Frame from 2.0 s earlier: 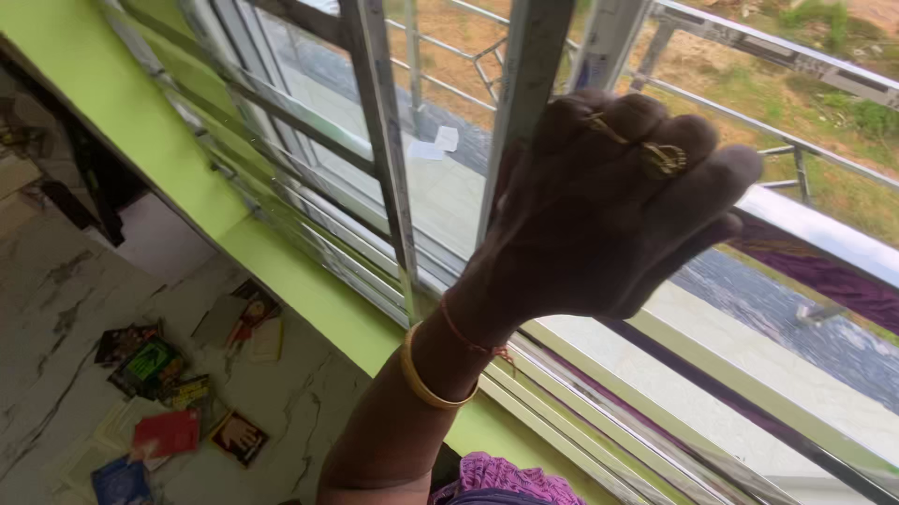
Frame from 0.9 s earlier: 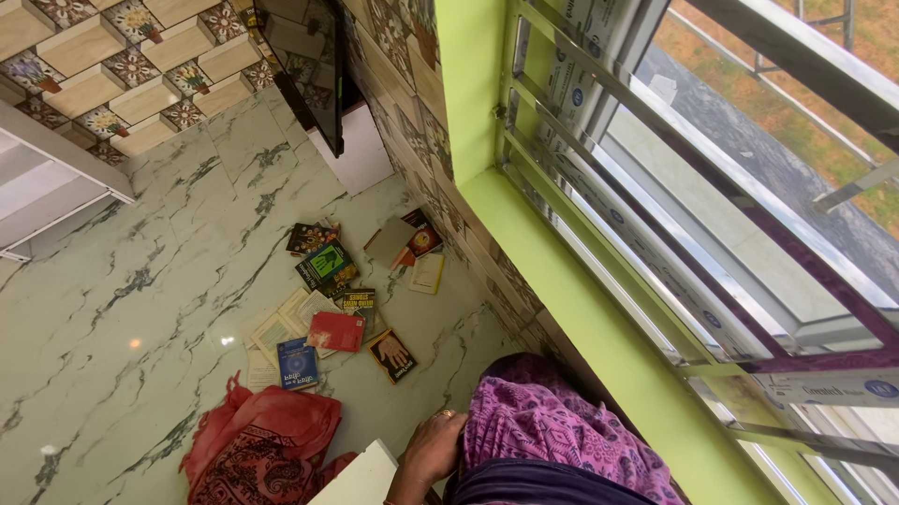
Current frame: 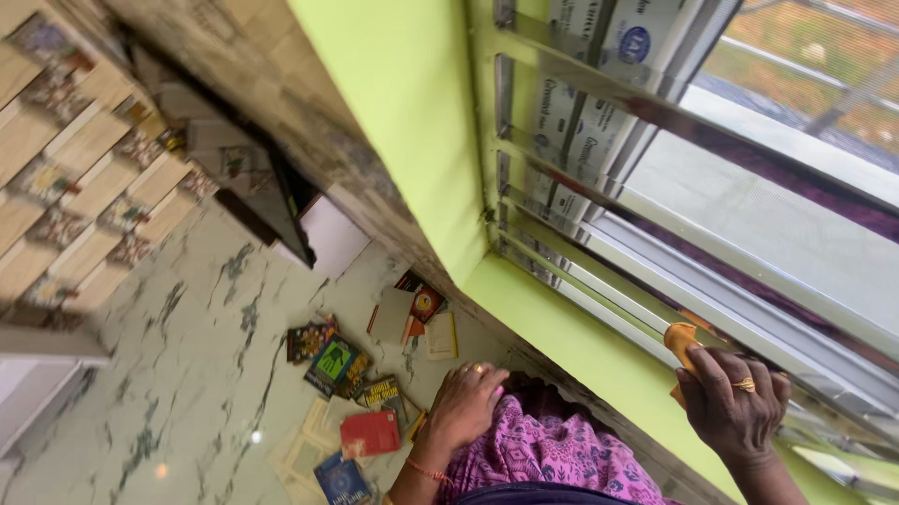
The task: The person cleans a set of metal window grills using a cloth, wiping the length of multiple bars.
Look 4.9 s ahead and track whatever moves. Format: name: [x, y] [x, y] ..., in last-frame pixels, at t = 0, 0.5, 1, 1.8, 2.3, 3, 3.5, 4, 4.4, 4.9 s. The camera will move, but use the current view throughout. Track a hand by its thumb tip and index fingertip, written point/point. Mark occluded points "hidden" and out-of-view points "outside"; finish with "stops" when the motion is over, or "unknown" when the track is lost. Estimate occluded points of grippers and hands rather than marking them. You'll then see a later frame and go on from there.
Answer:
orange cleaning cloth: [684, 351] [795, 387] [732, 346] [701, 308] outside [623, 280] [668, 301] [892, 440] [761, 362] [609, 269]
left hand: [502, 392]/[505, 374] [589, 272]/[583, 261] [590, 251]/[591, 233] [593, 250]/[592, 237] [592, 253]/[590, 248] [583, 261]/[594, 248] [585, 259]/[594, 248] [587, 255]/[589, 247] stops
right hand: [682, 369]/[696, 350] [817, 378]/[830, 373] [725, 332]/[745, 327] [694, 320]/[715, 307] outside [612, 297]/[633, 269] [648, 315]/[675, 297] [865, 444]/outside [740, 368]/[779, 362] [590, 281]/[611, 260]

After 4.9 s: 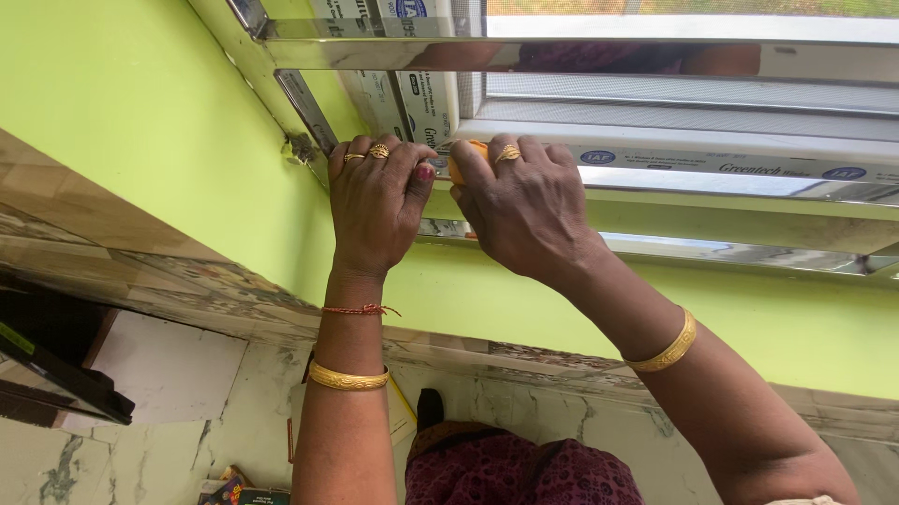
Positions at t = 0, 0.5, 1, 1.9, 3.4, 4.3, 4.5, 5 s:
orange cleaning cloth: [469, 159] [740, 181] [785, 189] [524, 158] [432, 149] [762, 173] [838, 177] [708, 168]
left hand: [432, 162]/[429, 157] [428, 155]/[428, 154] [425, 157]/[422, 158] [422, 159]/[425, 154] stops
right hand: [458, 189]/[464, 146] [741, 203]/[766, 167] [789, 198]/[807, 179] [513, 192]/[519, 148] [425, 190]/[427, 147] [749, 203]/[771, 165] [815, 205]/[851, 172] [692, 193]/[715, 170]

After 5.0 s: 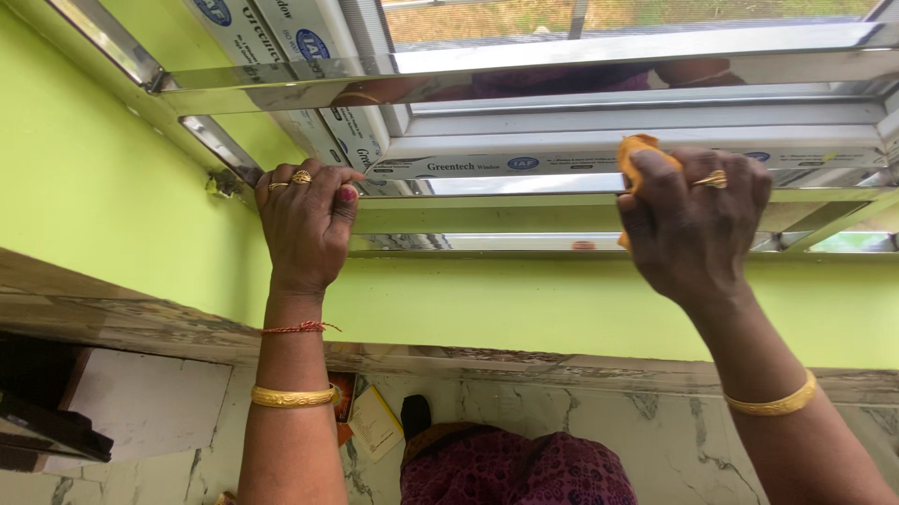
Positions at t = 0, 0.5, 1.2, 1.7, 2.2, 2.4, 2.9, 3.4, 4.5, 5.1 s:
orange cleaning cloth: [636, 166] [389, 176] [586, 162] [766, 162] [574, 168] [464, 170] [425, 176] [706, 166] [611, 119] [458, 120]
left hand: [354, 183]/[359, 180] [354, 187]/[355, 183] [353, 182]/[358, 179] [354, 180]/[356, 178] [348, 186]/[350, 185] [347, 188]/[351, 187] [342, 187]/[346, 185] [335, 179]/[341, 179] [360, 205]/[356, 163] [382, 170]/[382, 141]
right hand: [624, 192]/[644, 167] [389, 214]/[376, 171] [575, 200]/[584, 164] [759, 198]/[781, 167] [562, 207]/[569, 173] [455, 216]/[450, 174] [419, 213]/[412, 171] [686, 202]/[707, 165] [607, 147]/[614, 92] [456, 166]/[447, 114]

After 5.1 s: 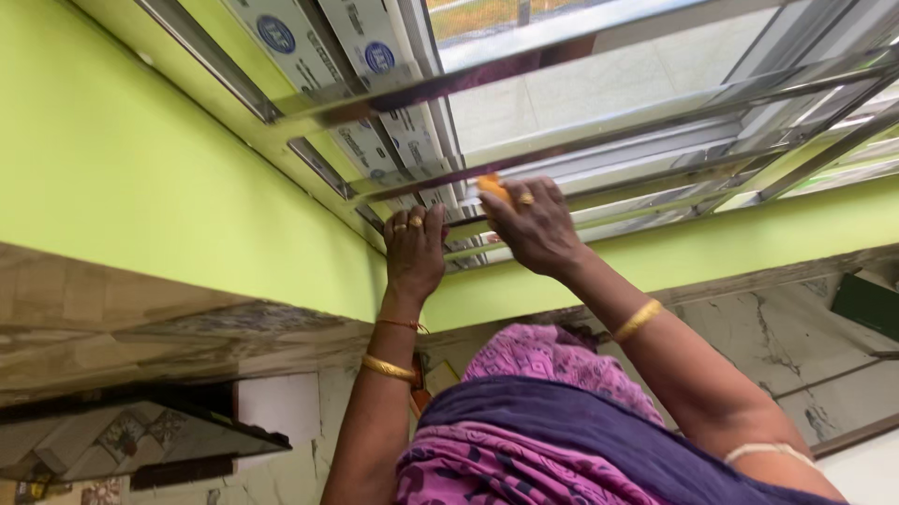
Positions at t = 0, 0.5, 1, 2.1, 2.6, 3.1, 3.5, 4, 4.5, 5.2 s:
orange cleaning cloth: [493, 189] [514, 187] [651, 164] [500, 200] [463, 204] [610, 180] [640, 186] [455, 211] [557, 191] [681, 170]
right hand: [495, 217]/[487, 189] [511, 212]/[506, 188] [642, 183]/[648, 156] [497, 225]/[490, 193] [468, 226]/[459, 199] [602, 198]/[608, 169] [628, 197]/[632, 173] [458, 233]/[445, 198] [549, 215]/[549, 183] [665, 185]/[672, 159]

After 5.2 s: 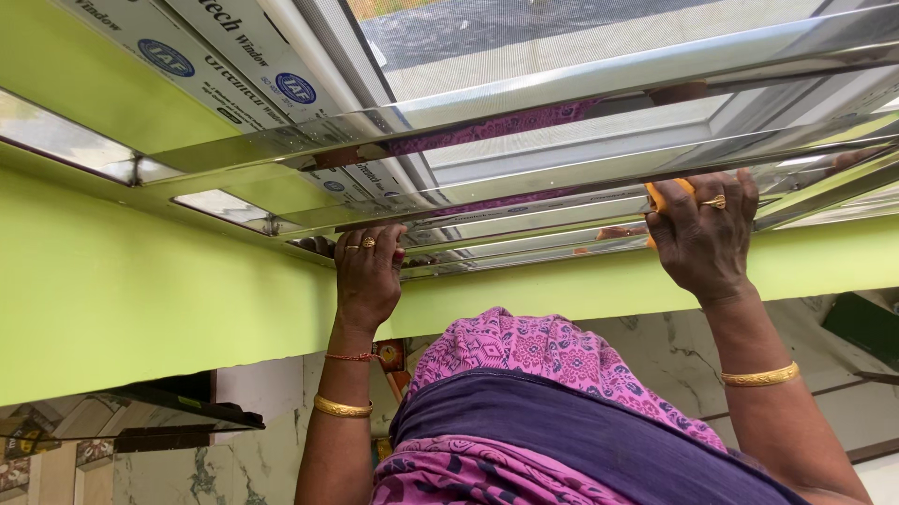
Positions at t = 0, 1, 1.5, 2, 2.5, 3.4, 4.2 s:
orange cleaning cloth: [664, 198] [482, 222] [617, 204] [598, 179] [420, 206] [782, 152] [513, 194]
left hand: [398, 247]/[401, 228] [400, 245]/[401, 227] [400, 244]/[401, 224] [410, 247]/[392, 202] [409, 236]/[394, 205] [408, 230]/[395, 198] [391, 238]/[382, 199]
right hand: [647, 212]/[656, 186] [478, 244]/[467, 216] [609, 221]/[609, 194] [591, 232]/[604, 194] [423, 240]/[415, 205] [780, 179]/[801, 131] [491, 230]/[504, 190]

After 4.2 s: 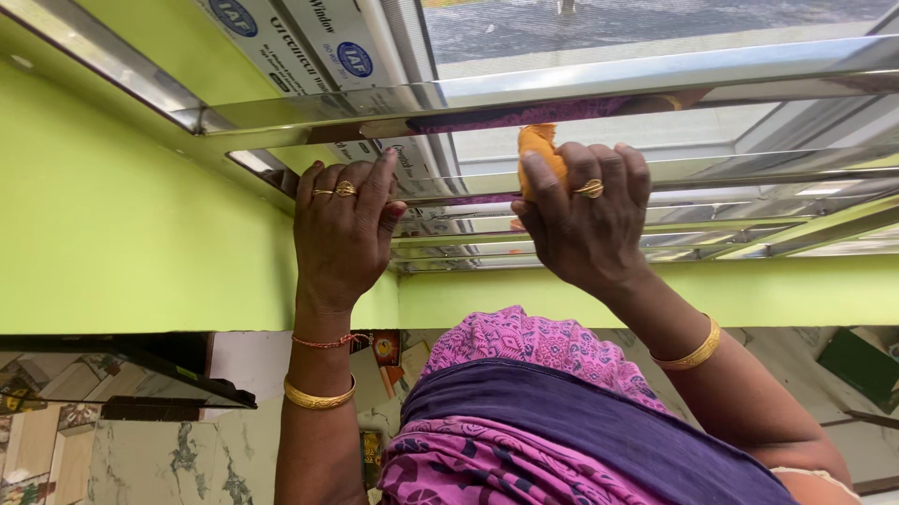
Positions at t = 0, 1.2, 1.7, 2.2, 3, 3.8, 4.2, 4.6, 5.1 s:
orange cleaning cloth: [539, 159] [794, 147] [743, 153] [508, 158] [570, 150] [808, 136] [689, 145] [520, 156] [415, 159]
left hand: [406, 199]/[401, 157] [392, 195]/[388, 161] [393, 200]/[390, 170] [392, 197]/[389, 166] [392, 193]/[387, 164] [386, 186]/[382, 162] [386, 187]/[383, 164] [391, 195]/[387, 166] [395, 197]/[385, 166]
right hand: [513, 196]/[531, 154] [783, 183]/[808, 139] [740, 185]/[755, 145] [487, 220]/[498, 164] [554, 188]/[562, 150] [811, 165]/[829, 125] [677, 175]/[694, 134] [497, 203]/[510, 158] [430, 204]/[407, 165]

